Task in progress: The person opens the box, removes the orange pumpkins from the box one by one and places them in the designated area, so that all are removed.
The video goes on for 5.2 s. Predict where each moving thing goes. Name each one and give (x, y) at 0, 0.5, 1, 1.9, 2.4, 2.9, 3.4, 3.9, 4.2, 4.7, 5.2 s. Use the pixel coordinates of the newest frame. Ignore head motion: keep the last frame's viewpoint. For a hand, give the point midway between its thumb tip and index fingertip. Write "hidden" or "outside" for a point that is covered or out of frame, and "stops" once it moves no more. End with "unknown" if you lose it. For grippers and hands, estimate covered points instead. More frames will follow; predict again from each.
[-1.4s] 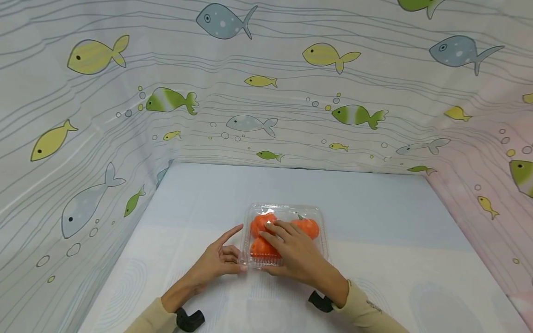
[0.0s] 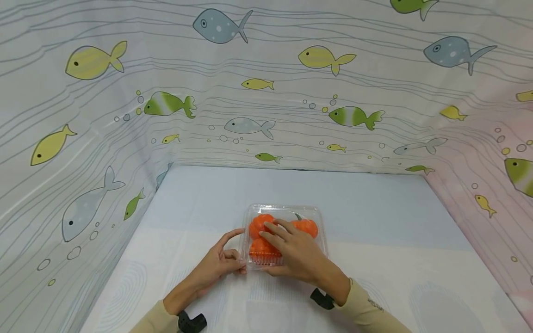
clear plastic clamshell box: (284, 238) (284, 238) (284, 238) (283, 237) (284, 237) (284, 237) (284, 236) (284, 236) (284, 233) (285, 229) (284, 225)
right hand: (256, 253) (268, 253) (283, 254) (301, 251) (301, 247) (304, 243) (308, 235) (320, 216) (322, 210) (323, 194) (325, 183)

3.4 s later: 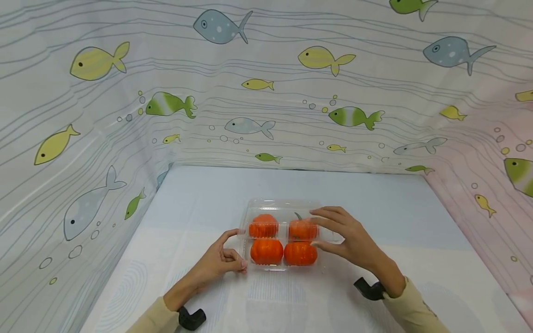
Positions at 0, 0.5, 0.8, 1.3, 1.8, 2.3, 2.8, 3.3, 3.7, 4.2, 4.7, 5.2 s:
clear plastic clamshell box: (284, 236) (284, 235) (284, 232) (284, 228) (284, 224) (284, 221) (284, 220) (284, 220) (284, 222) stops
right hand: (307, 234) (319, 216) (321, 209) (322, 194) (324, 183) (322, 177) (316, 178) (312, 190) (311, 194) stops

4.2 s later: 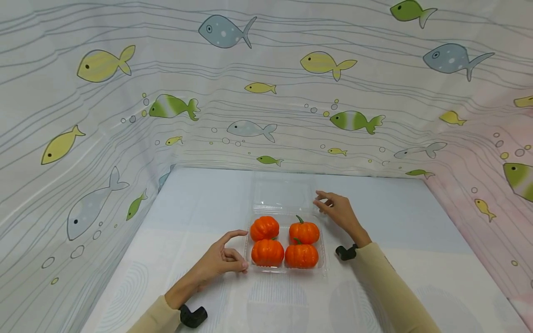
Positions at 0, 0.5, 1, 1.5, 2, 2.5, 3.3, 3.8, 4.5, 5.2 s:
small orange pumpkin: (301, 256) (301, 256) (301, 256) (301, 256) (301, 256) (301, 256) (297, 256) (303, 254) (310, 244) (315, 232)
right hand: (311, 199) (311, 199) (312, 200) (309, 215) (308, 235) (302, 252) (290, 257) (292, 254) (303, 246) (309, 234)

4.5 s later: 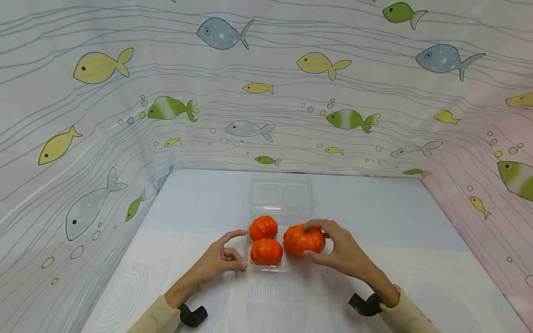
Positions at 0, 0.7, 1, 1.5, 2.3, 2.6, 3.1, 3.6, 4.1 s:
small orange pumpkin: (307, 241) (313, 229) (315, 225) (322, 219) (331, 212) (336, 210) (342, 207) (345, 204) (347, 203)
right hand: (300, 243) (307, 232) (311, 227) (317, 222) (327, 215) (332, 212) (338, 209) (341, 205) (344, 204)

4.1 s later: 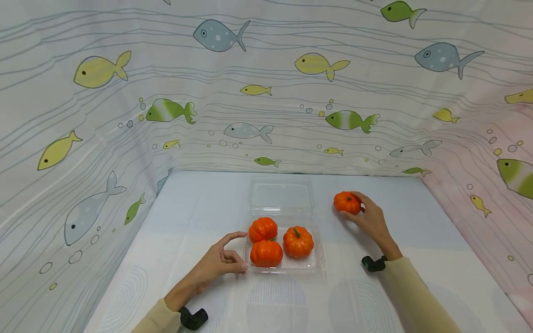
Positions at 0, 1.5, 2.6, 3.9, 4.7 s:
right hand: (344, 204) (342, 200) (317, 213) (294, 245) (289, 250)

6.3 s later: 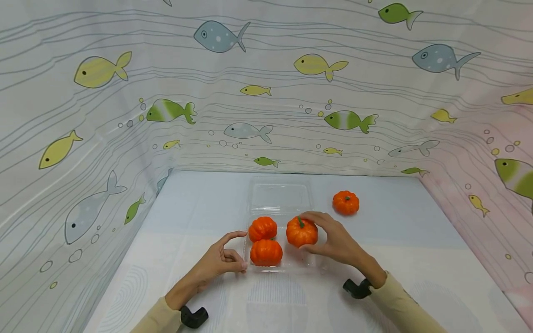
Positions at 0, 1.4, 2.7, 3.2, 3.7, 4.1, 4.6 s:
small orange pumpkin with long stem: (301, 232) (325, 219) (354, 212) (366, 209) (373, 207) (376, 204) (377, 202)
right hand: (296, 235) (319, 221) (351, 214) (362, 210) (368, 206) (373, 202) (374, 200)

